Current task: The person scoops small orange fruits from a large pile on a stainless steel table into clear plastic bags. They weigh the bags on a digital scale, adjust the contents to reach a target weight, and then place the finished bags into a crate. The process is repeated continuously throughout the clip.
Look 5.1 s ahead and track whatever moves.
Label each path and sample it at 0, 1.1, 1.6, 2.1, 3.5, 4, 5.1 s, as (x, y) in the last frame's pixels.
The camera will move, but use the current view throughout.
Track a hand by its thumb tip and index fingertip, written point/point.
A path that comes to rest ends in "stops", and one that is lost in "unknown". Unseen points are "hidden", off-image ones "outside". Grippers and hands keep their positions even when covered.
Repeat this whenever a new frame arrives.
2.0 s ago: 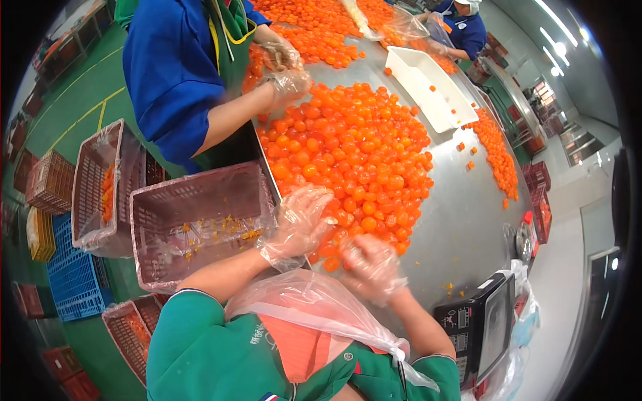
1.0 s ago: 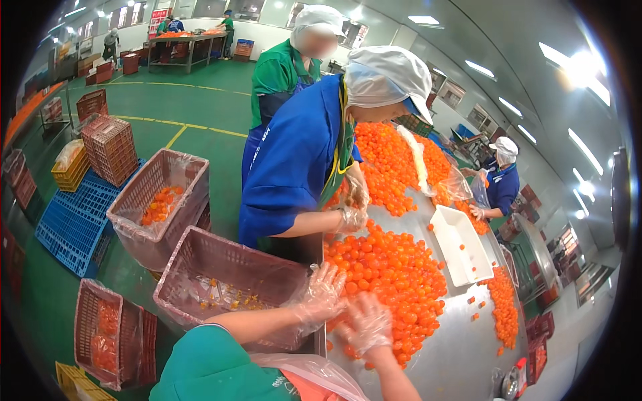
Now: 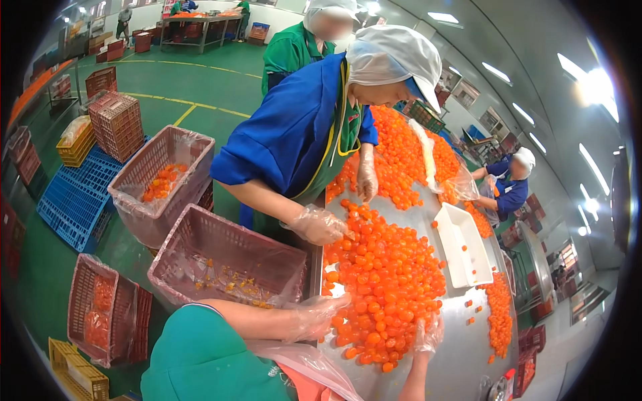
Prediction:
left hand: (353, 297)/(349, 303) (407, 279)/(408, 274) (374, 317)/(384, 301) (340, 319)/(351, 290) (340, 298)/(347, 282) (338, 300)/(342, 282) (380, 286)/(386, 294)
right hand: (419, 323)/(432, 312) (407, 278)/(402, 268) (395, 310)/(405, 295) (387, 338)/(404, 323) (318, 348)/(317, 331) (380, 314)/(396, 295) (382, 297)/(395, 292)

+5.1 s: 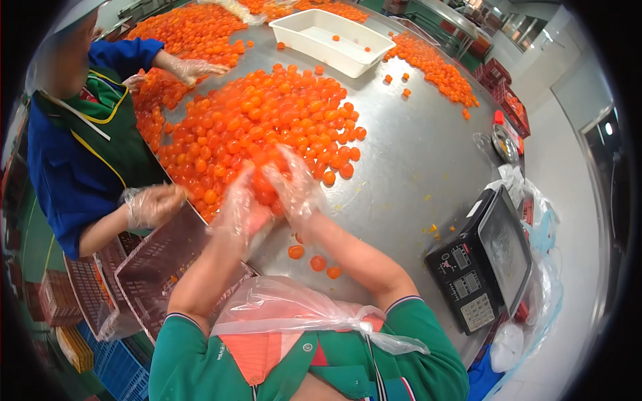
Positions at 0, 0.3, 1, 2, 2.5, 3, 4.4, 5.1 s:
left hand: (251, 164)/(272, 159) (224, 136)/(237, 132) (255, 228)/(245, 199) (268, 246)/(273, 237) (271, 237)/(274, 211) (272, 238)/(275, 213) (263, 225)/(268, 201) (283, 243)/(285, 216)
right hand: (263, 171)/(281, 147) (279, 199)/(284, 154) (275, 237)/(267, 202) (355, 197)/(360, 175) (295, 146)/(289, 139) (306, 134)/(306, 127) (421, 314)/(423, 311) (505, 343)/(506, 339)

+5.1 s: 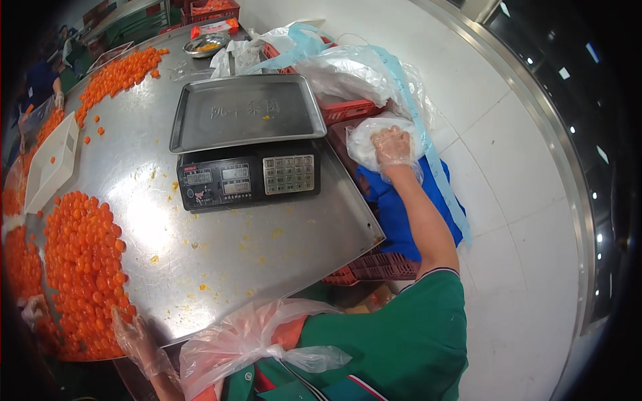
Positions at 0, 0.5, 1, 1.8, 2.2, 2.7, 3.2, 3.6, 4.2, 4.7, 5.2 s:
clear plastic zip bag: hidden hidden hidden (385, 129) (270, 89) (115, 300) (83, 289) (107, 275) (95, 260) (113, 246) (113, 255)
left hand: (134, 321)/(115, 308) (135, 322)/(117, 309) (135, 321)/(119, 311) (136, 321)/(123, 312) (132, 318)/(120, 308) (128, 300)/(147, 294) (109, 287)/(114, 294) (138, 285)/(142, 285) (80, 240)/(89, 233) (123, 270)/(131, 269) (143, 282)/(153, 283)
right hand: (379, 143)/(377, 139) (381, 138)/(382, 136) (376, 138)/(374, 136) (392, 111)/(397, 106) (339, 46)/(327, 28) (178, 314)/(163, 322) (157, 289)/(138, 293) (169, 264)/(154, 269) (150, 227)/(133, 230) (173, 231)/(160, 234) (152, 286)/(142, 280)

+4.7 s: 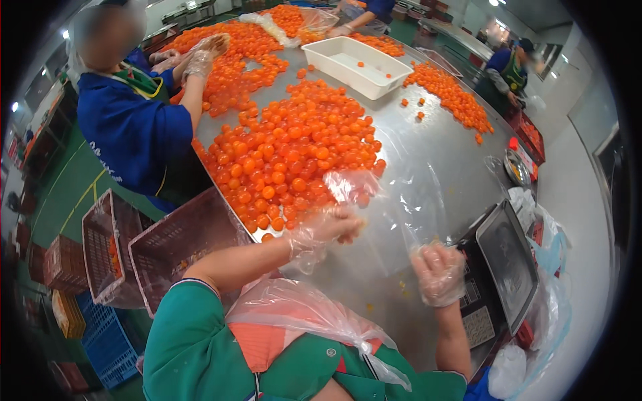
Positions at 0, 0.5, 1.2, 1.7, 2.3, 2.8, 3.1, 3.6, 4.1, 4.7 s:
clear plastic zip bag: (391, 213) (370, 207) (379, 213) (385, 209) (382, 206) (383, 209) (425, 183) (445, 198) (426, 195) (426, 195)
left hand: (360, 223)/(361, 230) (346, 241)/(347, 250) (349, 250)/(346, 255) (353, 251)/(347, 254) (348, 244)/(336, 250) (335, 241)/(333, 247) (365, 205)/(359, 212) (328, 204)/(332, 210) (271, 206)/(286, 216) (285, 181)/(305, 179)
right hand: (421, 267)/(416, 258) (350, 255)/(350, 241) (353, 254)/(352, 247) (355, 255)/(355, 250) (366, 246)/(368, 239) (400, 227)/(398, 221) (476, 190)/(481, 172) (415, 192)/(413, 188) (356, 194)/(368, 179) (302, 198)/(307, 181)

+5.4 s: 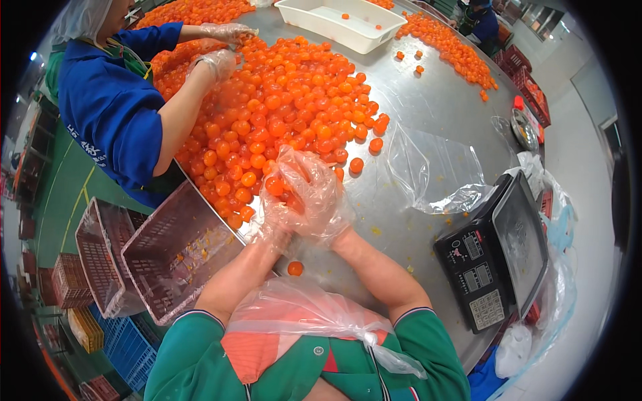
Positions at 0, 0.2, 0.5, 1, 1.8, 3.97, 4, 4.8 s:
clear plastic zip bag: (437, 170) (437, 170) (437, 169) (439, 174) (428, 191) (423, 192) (423, 192) (429, 185)
handful of small orange fruits: (287, 187) (292, 179) (289, 180) (317, 182) (406, 196) (422, 204) stops
handful of small orange fruits: hidden hidden hidden hidden hidden (295, 178) (302, 179) (399, 185)
left hand: (271, 168)/(291, 160) (268, 167)/(289, 159) (267, 167)/(289, 158) (280, 145)/(314, 142) (391, 165)/(394, 172) (280, 158)/(298, 152) (285, 159)/(301, 152) (415, 172)/(413, 167)
right hand: (280, 202)/(285, 166) (314, 184)/(323, 141) (420, 158)/(430, 148) (433, 182)/(432, 183) (416, 188)/(414, 184) (297, 178)/(310, 153) (303, 180)/(317, 153) (411, 188)/(406, 179)

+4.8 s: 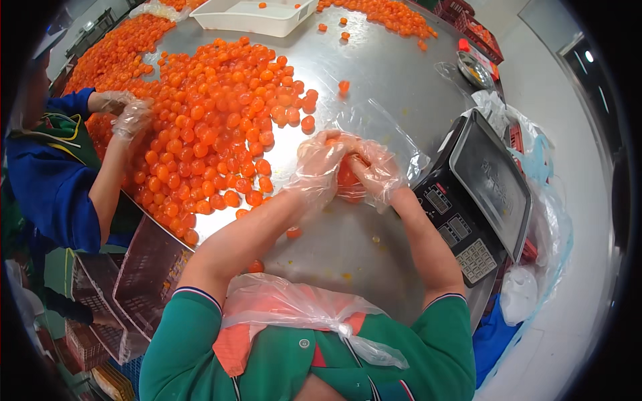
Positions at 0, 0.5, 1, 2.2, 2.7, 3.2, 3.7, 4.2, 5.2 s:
clear plastic zip bag: (371, 150) (361, 157) (359, 157) (381, 139) stops
handful of small orange fruits: hidden hidden hidden hidden hidden (224, 179) (228, 181) (374, 120) (371, 134)
left hand: (349, 141)/(350, 136) (313, 162)/(303, 153) (336, 152)/(333, 158) (204, 212)/(223, 219) (199, 178)/(227, 175) (208, 168)/(226, 154) (208, 162)/(226, 143) (361, 84)/(379, 81) (181, 189)/(194, 186)
right hand: (353, 159)/(347, 151) (377, 162)/(387, 148) (370, 155)/(371, 151) (302, 200)/(303, 173) (278, 96)/(286, 89) (220, 174)/(218, 155) (216, 195)/(215, 165) (372, 90)/(369, 88) (314, 271)/(305, 226)

